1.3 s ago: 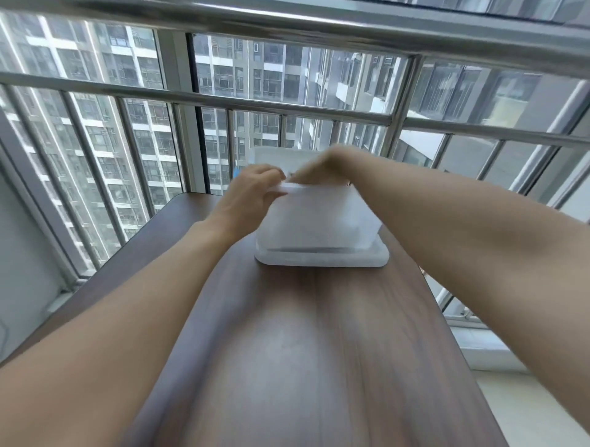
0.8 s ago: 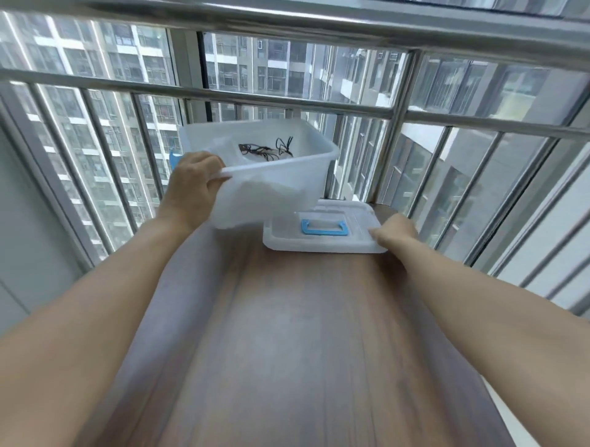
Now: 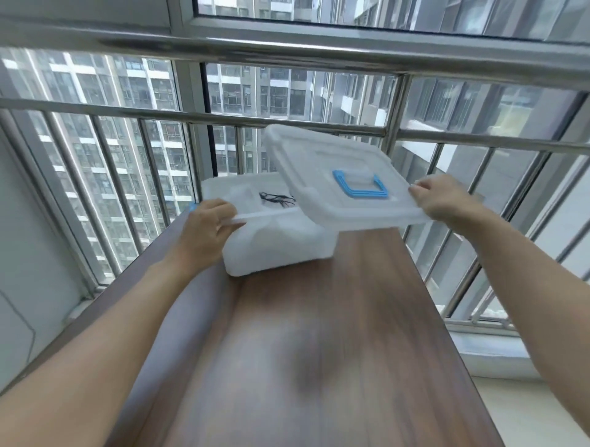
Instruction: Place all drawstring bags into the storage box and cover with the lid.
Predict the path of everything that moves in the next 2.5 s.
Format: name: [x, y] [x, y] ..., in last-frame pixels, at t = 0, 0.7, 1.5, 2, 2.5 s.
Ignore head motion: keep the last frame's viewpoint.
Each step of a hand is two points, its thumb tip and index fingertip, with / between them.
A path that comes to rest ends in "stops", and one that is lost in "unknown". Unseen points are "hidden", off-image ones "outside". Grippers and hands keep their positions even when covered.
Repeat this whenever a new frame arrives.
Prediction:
translucent white plastic storage box: [274, 229] [318, 246] stops
white plastic lid with blue handle: [347, 181] [319, 203] [319, 208] [319, 206] [320, 200]
left hand: [242, 218]/[228, 228] [246, 206]/[245, 207] [241, 209]/[252, 202] [252, 203]/[250, 207] [256, 191]/[249, 205]
right hand: [411, 185]/[413, 205] [390, 207]/[391, 215] [386, 210]/[393, 215] [388, 211]/[386, 217] [388, 198]/[389, 209]

